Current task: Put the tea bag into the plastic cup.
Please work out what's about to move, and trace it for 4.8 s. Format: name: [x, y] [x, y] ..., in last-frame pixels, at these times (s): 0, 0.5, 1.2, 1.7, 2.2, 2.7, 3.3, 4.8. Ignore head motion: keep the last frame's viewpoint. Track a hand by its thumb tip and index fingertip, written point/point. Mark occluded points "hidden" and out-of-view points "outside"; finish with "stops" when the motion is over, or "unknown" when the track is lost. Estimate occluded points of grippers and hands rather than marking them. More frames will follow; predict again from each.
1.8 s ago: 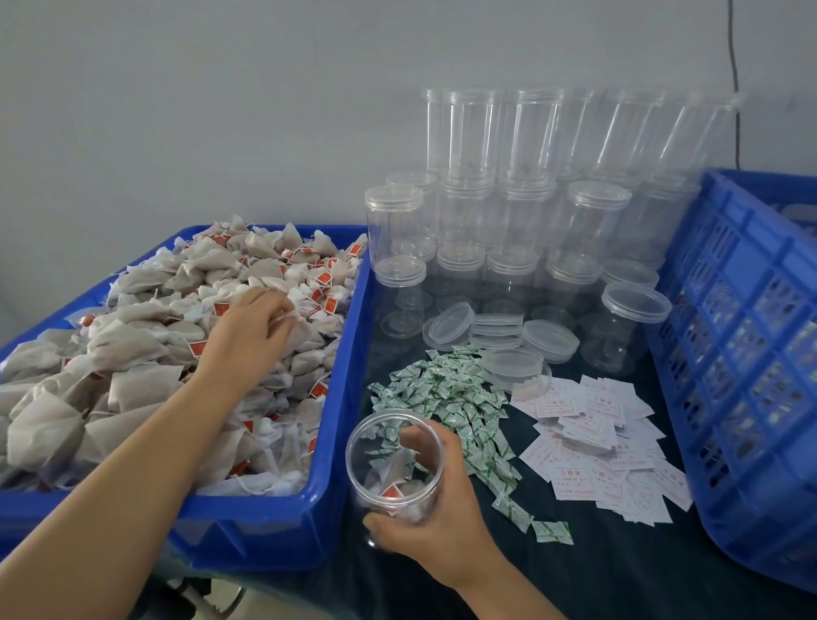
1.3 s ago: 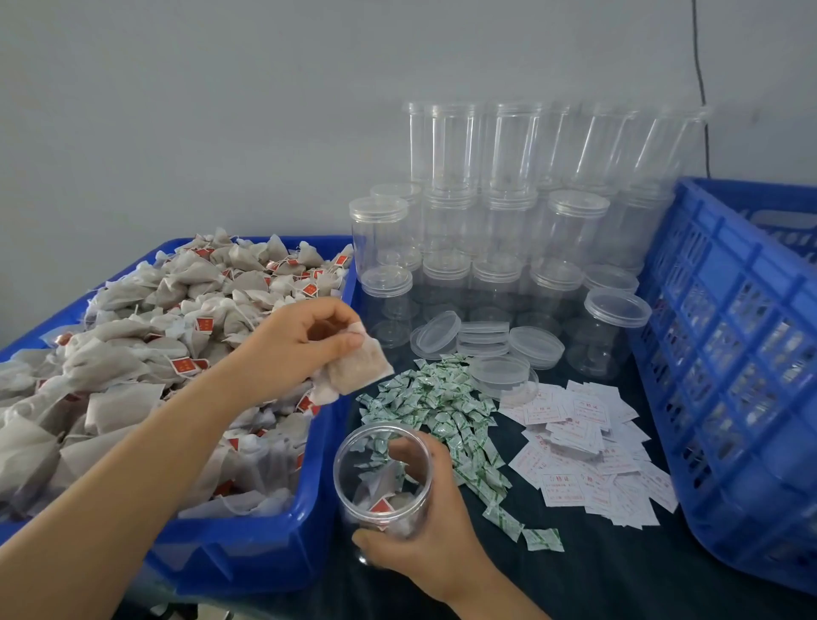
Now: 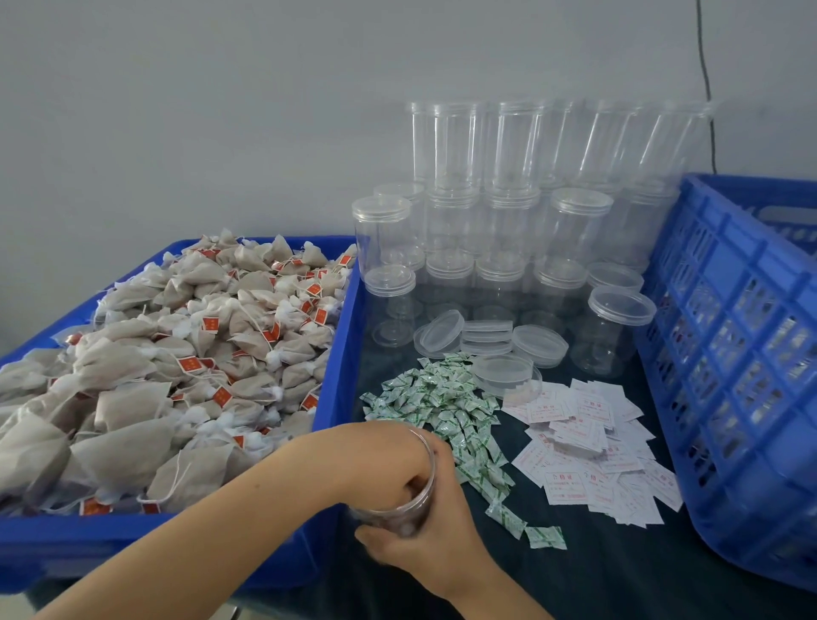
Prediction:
clear plastic cup: [397, 504] [396, 503] [385, 489] stops
tea bag: hidden hidden hidden hidden hidden [287, 328] [285, 313] [425, 423]
left hand: [410, 477]/[402, 489] [414, 478]/[423, 452] [406, 400]/[415, 402] [309, 349]/[295, 305] [318, 361]/[291, 319] [306, 333]/[297, 319] [286, 312]/[277, 290] [422, 404]/[422, 398]
right hand: [357, 528]/[397, 426] [355, 535]/[396, 429] [356, 535]/[392, 431] [358, 539]/[389, 440] [355, 532]/[393, 434] [355, 535]/[392, 436] [352, 533]/[392, 433] [359, 526]/[400, 419]

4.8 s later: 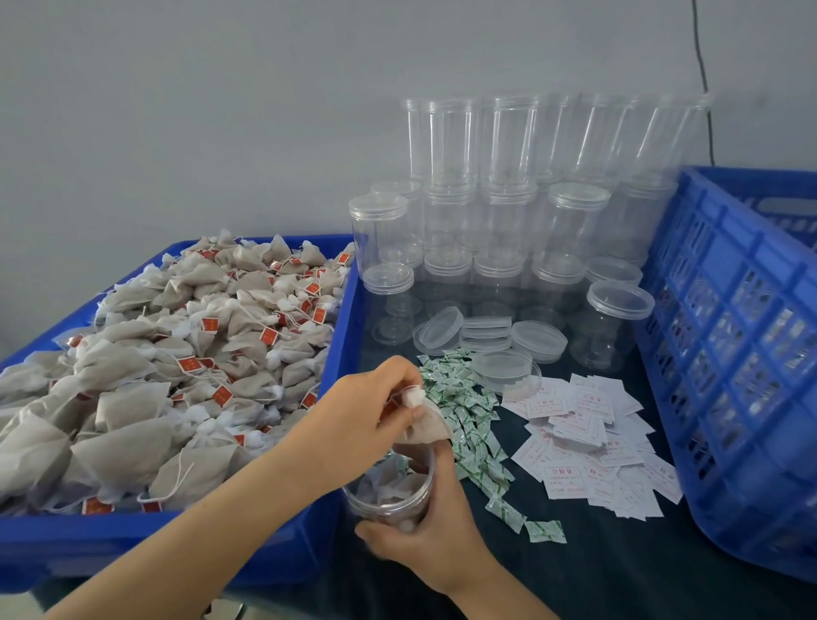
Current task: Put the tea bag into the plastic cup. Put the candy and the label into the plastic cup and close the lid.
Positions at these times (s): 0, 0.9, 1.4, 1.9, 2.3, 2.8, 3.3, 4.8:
clear plastic cup: [389, 488] [394, 491] [402, 498] [410, 489] [396, 499] [385, 483] stops
tea bag: [423, 419] [395, 482] [411, 485] [414, 485] [414, 484] [383, 480] stops
left hand: [419, 400]/[419, 394] [391, 459]/[415, 464] [413, 463]/[418, 472] [397, 469]/[389, 466] [403, 479]/[396, 497] [420, 374]/[436, 389] [410, 421]/[431, 380] [393, 385]/[393, 385]
right hand: [359, 522]/[399, 415] [360, 520]/[394, 424] [361, 517]/[397, 422] [356, 516]/[395, 423] [356, 523]/[395, 422] [356, 525]/[396, 426] [354, 526]/[392, 424] [358, 527]/[394, 435]

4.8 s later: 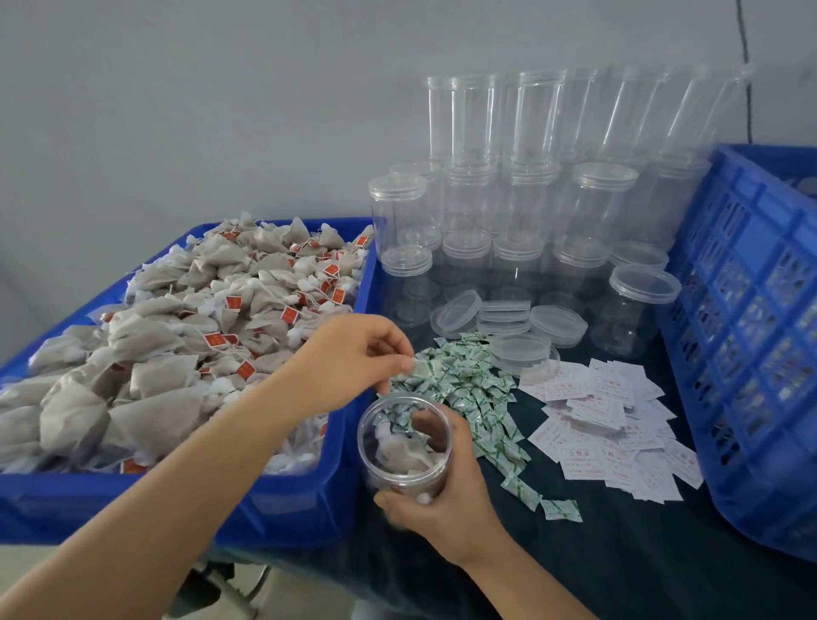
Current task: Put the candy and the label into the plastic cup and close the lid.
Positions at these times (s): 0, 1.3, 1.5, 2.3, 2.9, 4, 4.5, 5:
clear plastic cup: [405, 456] [420, 467] [492, 465] [654, 472] [651, 474] [651, 477] [649, 480] [647, 486]
tea bag: [401, 451] [410, 455] [477, 452] [637, 447] [632, 450] [633, 452] [631, 457] hidden
green candy packet: [401, 382] [427, 467] [497, 464] [659, 464] [654, 467] [654, 469] stops
white paper label: hidden hidden hidden hidden [576, 377] [569, 382] [632, 310] [676, 403]
left hand: [412, 361]/[412, 361] [483, 340]/[473, 347] [517, 333]/[504, 340] [563, 382]/[553, 388] [576, 366]/[573, 360] [561, 376]/[565, 367] [612, 312]/[627, 312] [671, 390]/[703, 375]
right hand: [376, 497]/[413, 411] [392, 504]/[431, 409] [464, 513]/[499, 411] [614, 505]/[659, 421] [611, 505]/[660, 419] [611, 503]/[656, 423] stops

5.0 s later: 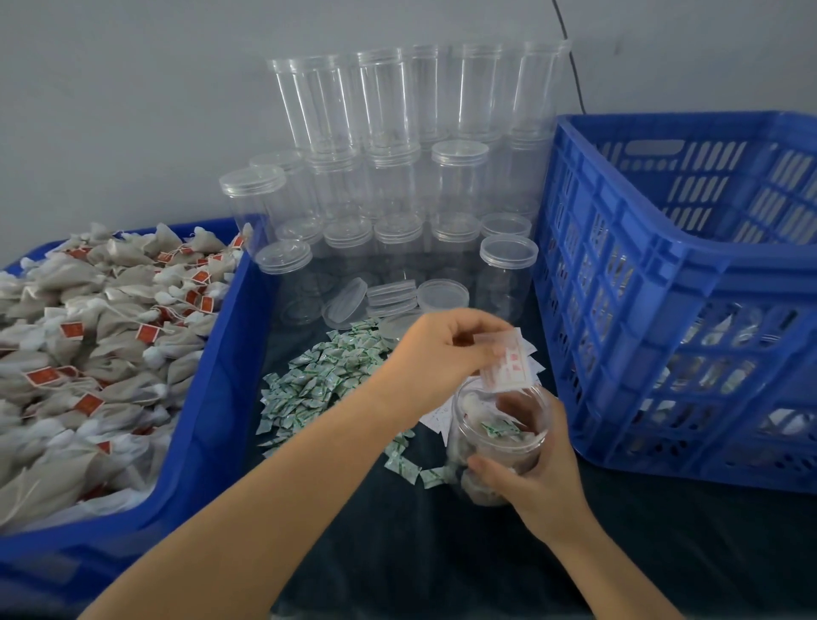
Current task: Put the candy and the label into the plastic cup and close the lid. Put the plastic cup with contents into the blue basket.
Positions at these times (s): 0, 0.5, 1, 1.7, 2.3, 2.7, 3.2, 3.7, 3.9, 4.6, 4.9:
clear plastic cup: [495, 440] [503, 440] [502, 443] [506, 441] [491, 436] [484, 365] [671, 15] [757, 162] [791, 227] hidden hidden
white paper label: [504, 360] [496, 409] [501, 416] [488, 472] [486, 467] [476, 395] [641, 31] [739, 184] [779, 244] hidden hidden
left hand: [501, 350]/[519, 331] [490, 389]/[489, 403] [491, 395]/[491, 418] [515, 393]/[485, 351] [521, 495]/[486, 393] [511, 428]/[464, 341] [527, 292]/[505, 245] [570, 205]/[571, 178] [620, 178]/[622, 151] [636, 171]/[647, 155] [632, 174]/[645, 160]
right hand: [465, 459]/[504, 382] [463, 459]/[507, 384] [458, 466]/[506, 384] [469, 478]/[511, 375] [475, 464]/[447, 356] [465, 378]/[427, 308] outside [758, 168]/[754, 129] [800, 226]/[771, 178] unknown

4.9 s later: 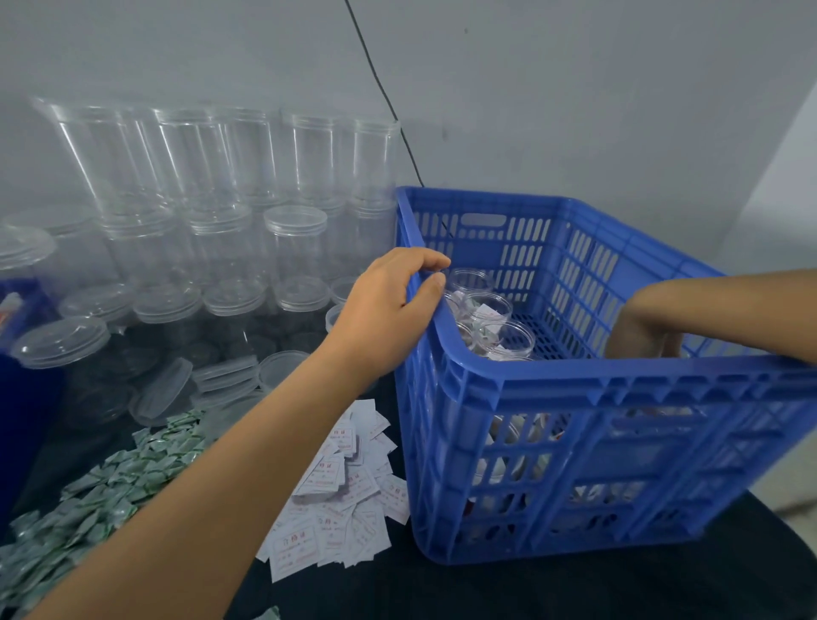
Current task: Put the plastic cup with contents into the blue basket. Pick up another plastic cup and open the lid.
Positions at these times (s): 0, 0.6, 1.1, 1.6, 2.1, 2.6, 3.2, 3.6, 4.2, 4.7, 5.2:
clear plastic cup: [299, 260] [299, 260] [299, 260] [295, 259] [288, 279] [169, 449] [156, 604] [138, 538] [145, 551] [125, 536] [115, 514]
clear plastic lid: [295, 219] [295, 219] [295, 219] [290, 218] [281, 230] [230, 422] [184, 499] [193, 520] [195, 542] [227, 384] [271, 360]
left hand: [436, 271]/[449, 256] [359, 383]/[369, 358] [225, 418]/[234, 389] [172, 414]/[175, 392] [177, 391]/[187, 368] [193, 500]/[99, 400] [199, 606]/[168, 483] [150, 617]/[126, 475] outside/[142, 503] [156, 600]/[76, 487] [142, 571]/[58, 470]
right hand: [618, 407]/[616, 412] [416, 237]/[397, 221] [285, 258]/[309, 231] [258, 231]/[311, 206] [244, 239]/[299, 212] [124, 387]/[175, 413] [139, 535]/[161, 472] [204, 458]/[236, 454] [182, 610]/[157, 475] [202, 432]/[220, 339] [238, 366]/[294, 350]

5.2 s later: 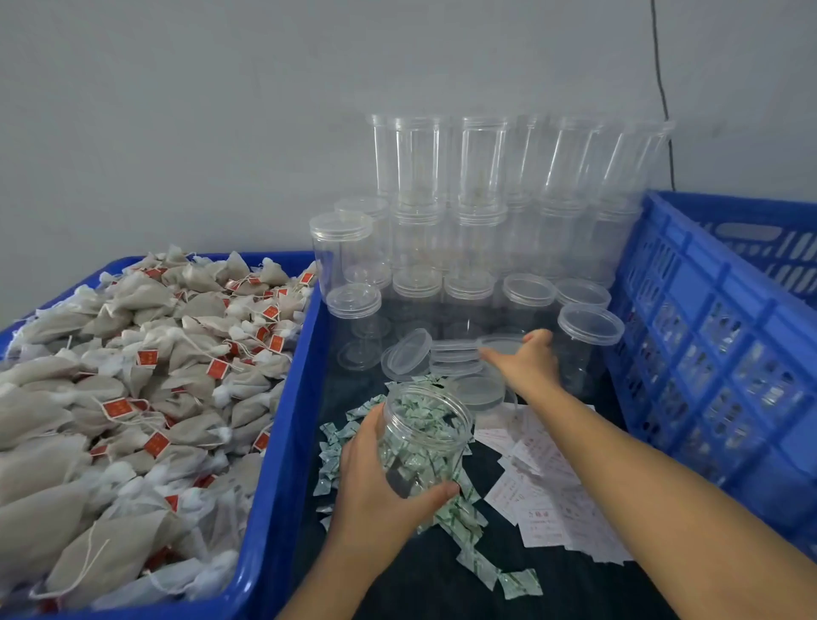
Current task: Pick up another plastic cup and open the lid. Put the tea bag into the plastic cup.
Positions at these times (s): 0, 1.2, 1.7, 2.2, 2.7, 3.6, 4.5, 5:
clear plastic cup: [421, 441] [436, 459] [422, 509] [382, 533] [383, 537] [348, 530] [352, 528] [356, 528]
tea bag: hidden hidden hidden hidden hidden [208, 415] [312, 413] [355, 495]
left hand: [466, 492]/[390, 396] [480, 522]/[421, 418] [414, 543]/[412, 434] [186, 369]/[182, 309] [197, 433]/[184, 403] [189, 396]/[187, 406] [290, 398]/[302, 393] [354, 470]/[349, 467]
right hand: [476, 345]/[521, 340] [407, 520]/[456, 372] [392, 545]/[427, 422] [350, 599]/[381, 448] [351, 593]/[389, 449] [313, 587]/[355, 440] [315, 575]/[361, 445] [320, 570]/[362, 447]

